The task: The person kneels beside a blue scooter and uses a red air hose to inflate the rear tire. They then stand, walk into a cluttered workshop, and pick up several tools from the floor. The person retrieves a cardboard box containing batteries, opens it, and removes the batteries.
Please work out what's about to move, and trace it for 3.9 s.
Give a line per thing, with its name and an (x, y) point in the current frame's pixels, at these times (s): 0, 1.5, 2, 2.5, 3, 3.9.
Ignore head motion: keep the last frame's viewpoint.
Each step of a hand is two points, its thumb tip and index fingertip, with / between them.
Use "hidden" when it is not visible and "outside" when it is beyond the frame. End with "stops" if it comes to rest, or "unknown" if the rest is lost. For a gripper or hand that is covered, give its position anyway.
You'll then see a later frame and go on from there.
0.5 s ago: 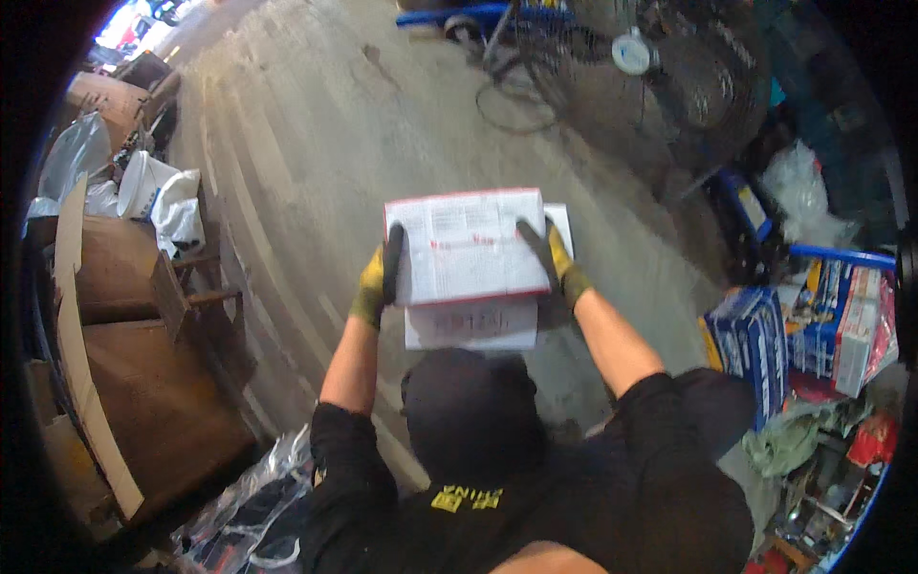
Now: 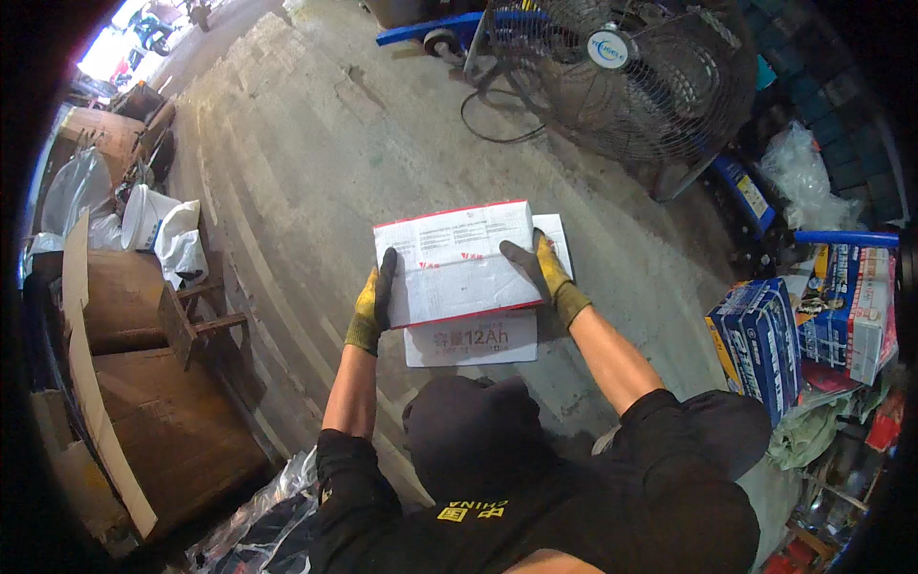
white cardboard box with red trim: (459, 267) (466, 275) (472, 274) (474, 279) (478, 296) (486, 246)
left hand: (389, 254)/(400, 256) (407, 268)/(392, 253) (396, 288)/(384, 263) (389, 239)/(399, 228) (373, 239)/(395, 227) (373, 185)/(384, 177)
right hand: (505, 247)/(521, 234) (512, 249)/(531, 246) (526, 238)/(540, 227) (523, 205)/(512, 205) (537, 224)/(533, 220) (544, 156)/(532, 154)

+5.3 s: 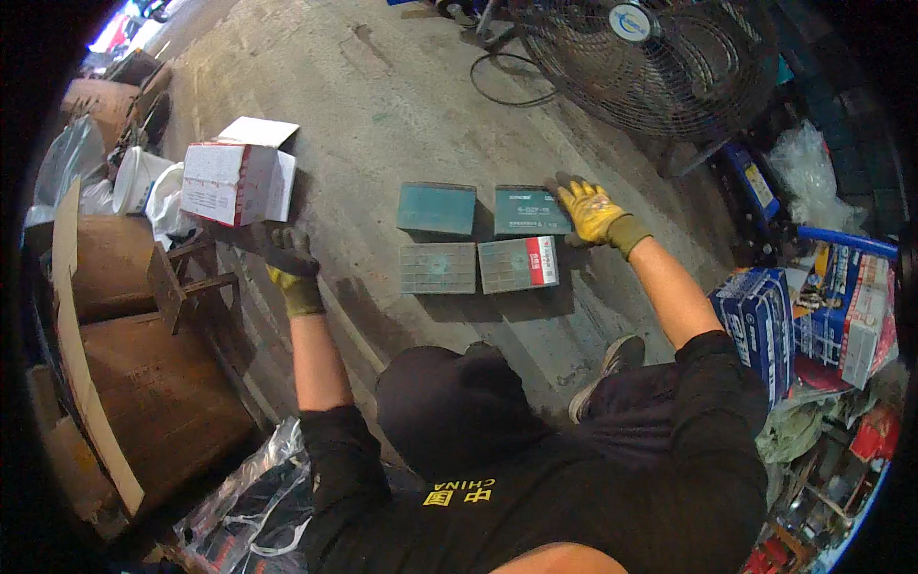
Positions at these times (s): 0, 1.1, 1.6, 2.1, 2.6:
dark green battery with white print: (531, 210) (558, 188) (562, 212) (554, 222) hidden
left hand: (257, 238)/(268, 226) (322, 283)/(318, 269) (356, 216)/(352, 201) (445, 186)/(468, 184) (614, 169)/(624, 186)
right hand: (569, 236)/(556, 182) (587, 212)/(589, 167) (601, 234)/(596, 203) (576, 256)/(573, 205) (573, 266)/(563, 227)

